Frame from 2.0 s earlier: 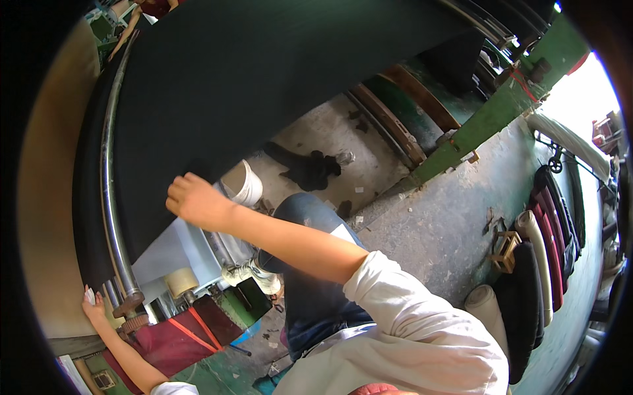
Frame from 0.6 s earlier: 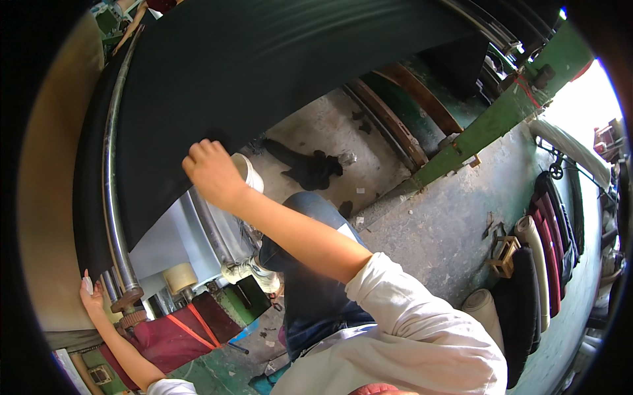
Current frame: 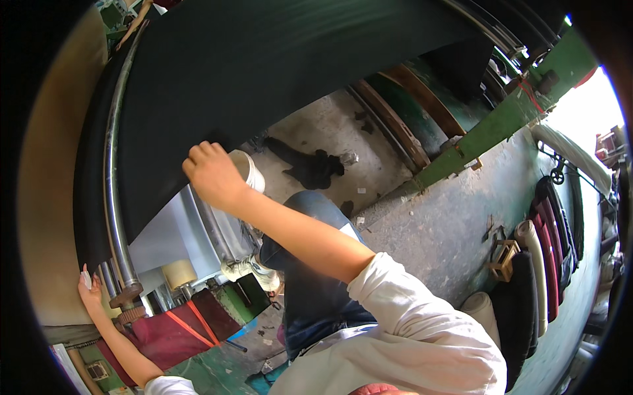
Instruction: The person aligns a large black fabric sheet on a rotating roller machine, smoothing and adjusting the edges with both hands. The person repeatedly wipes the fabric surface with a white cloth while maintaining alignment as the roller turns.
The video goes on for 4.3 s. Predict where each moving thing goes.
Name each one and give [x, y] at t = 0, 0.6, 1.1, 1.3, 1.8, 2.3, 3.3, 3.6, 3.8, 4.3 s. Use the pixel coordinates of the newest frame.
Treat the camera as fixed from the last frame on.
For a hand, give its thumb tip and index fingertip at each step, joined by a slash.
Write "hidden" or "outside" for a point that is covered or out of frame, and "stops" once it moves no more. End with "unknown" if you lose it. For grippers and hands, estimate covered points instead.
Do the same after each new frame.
large black fabric sheet: [240, 67] [238, 69] [237, 70] [237, 67] [239, 66] [239, 65] [165, 85] [171, 87] [171, 86] [160, 98]
small white cloth: [86, 279] [85, 288] [85, 285] [89, 277] [89, 273] [90, 276] [98, 273] [96, 277] [98, 269] [94, 278]
right hand: [196, 178]/[193, 173] [207, 154]/[202, 149] [185, 199]/[183, 194] [205, 161]/[203, 156] [197, 174]/[195, 169] [197, 167]/[194, 159] [216, 154]/[203, 149] [232, 170]/[230, 166] [216, 196]/[211, 192] [239, 160]/[238, 156]

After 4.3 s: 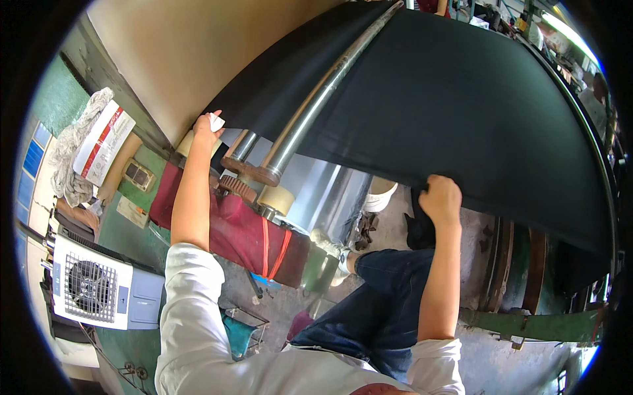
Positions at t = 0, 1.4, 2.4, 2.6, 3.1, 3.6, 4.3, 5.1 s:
right hand: [430, 190]/[431, 187] [427, 187]/[426, 179] [399, 185]/[396, 177] [437, 181]/[436, 169] [389, 191]/[387, 184] [383, 194]/[383, 187] [390, 191]/[388, 184] [383, 189]/[380, 181]

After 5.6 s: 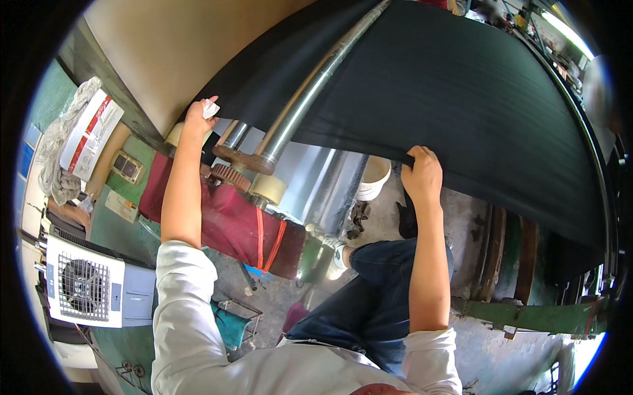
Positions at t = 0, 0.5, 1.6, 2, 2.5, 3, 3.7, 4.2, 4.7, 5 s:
large black fabric sheet: [411, 74] [396, 69] stops
right hand: [409, 165]/[408, 153] [395, 168]/[390, 159] [400, 179]/[401, 174] [397, 171]/[396, 161] [378, 184]/[377, 178] [420, 172]/[420, 160] [418, 170]/[418, 155] [388, 171]/[385, 159] [396, 176]/[396, 168] [395, 173]/[393, 162]

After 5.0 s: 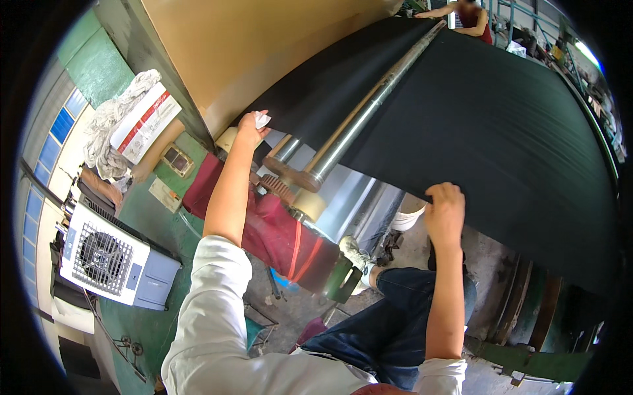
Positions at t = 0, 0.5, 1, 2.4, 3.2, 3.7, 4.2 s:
large black fabric sheet: [443, 107] [445, 109] [442, 105] [402, 119] [465, 119] [477, 110] [492, 125]
small white cloth: [262, 120] [270, 116] [277, 120] hidden [278, 118] [266, 122] [250, 128]
left hand: [255, 110]/[268, 110] [264, 108]/[272, 108] [269, 111]/[277, 110] [283, 103]/[287, 111] [275, 110]/[277, 109] [263, 115]/[271, 112] [246, 118]/[256, 116]
right hand: [433, 206]/[432, 195] [415, 209]/[415, 201] [458, 204]/[458, 196] [441, 188]/[435, 174] [422, 219]/[425, 208] [388, 188]/[384, 182] [417, 195]/[419, 191]

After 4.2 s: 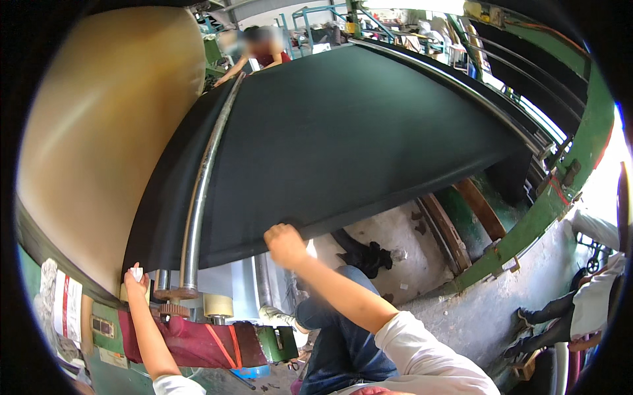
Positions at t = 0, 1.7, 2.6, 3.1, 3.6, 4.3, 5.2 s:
large black fabric sheet: [302, 143] [245, 165] [294, 144] [325, 142] [346, 137] [349, 138] [333, 151]
small white cloth: [136, 274] [148, 260] [146, 263] [123, 268] hidden hidden [143, 260]
left hand: [129, 266]/[135, 260] [139, 251]/[149, 248] [139, 254]/[147, 249] [130, 265]/[126, 251] [150, 257]/[147, 246] [153, 257]/[150, 245] [134, 249]/[142, 245]
right hand: [274, 245]/[273, 241] [277, 247]/[267, 241] [295, 236]/[285, 228] [261, 258]/[260, 253] [270, 254]/[272, 247] [268, 254]/[269, 249] [271, 257]/[270, 253]

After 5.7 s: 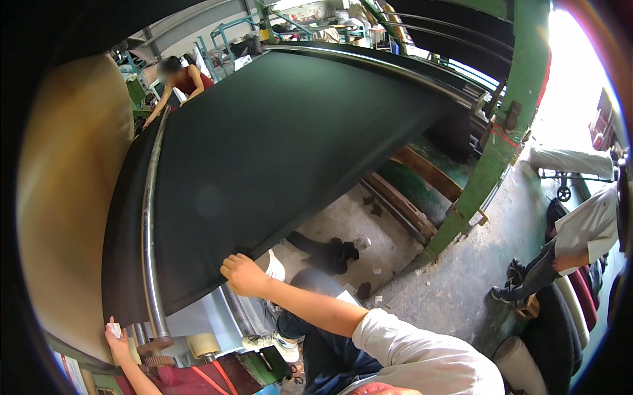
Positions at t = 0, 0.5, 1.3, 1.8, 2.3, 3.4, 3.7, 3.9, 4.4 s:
large black fabric sheet: [255, 163] [253, 160] [250, 156] [250, 158] [249, 159] [194, 193] [185, 200] [189, 196] [192, 203]
small white cloth: [116, 330] [121, 326] [124, 322] [127, 320] [127, 318] [124, 323] [123, 328] [124, 326] [120, 316]
left hand: [107, 319]/[111, 313] [109, 320]/[114, 313] [116, 310]/[121, 304] [117, 308]/[123, 303] [115, 315]/[120, 307] [117, 318]/[119, 317] [116, 322]/[119, 315] [115, 326]/[117, 317] [113, 311]/[119, 308]
right hand: [233, 279]/[231, 273] [250, 249]/[246, 243] [251, 252]/[247, 246] [231, 280]/[228, 277] [241, 279]/[238, 274] [249, 257]/[238, 250] [242, 276]/[237, 272] [240, 272]/[232, 269] [239, 283]/[233, 282]

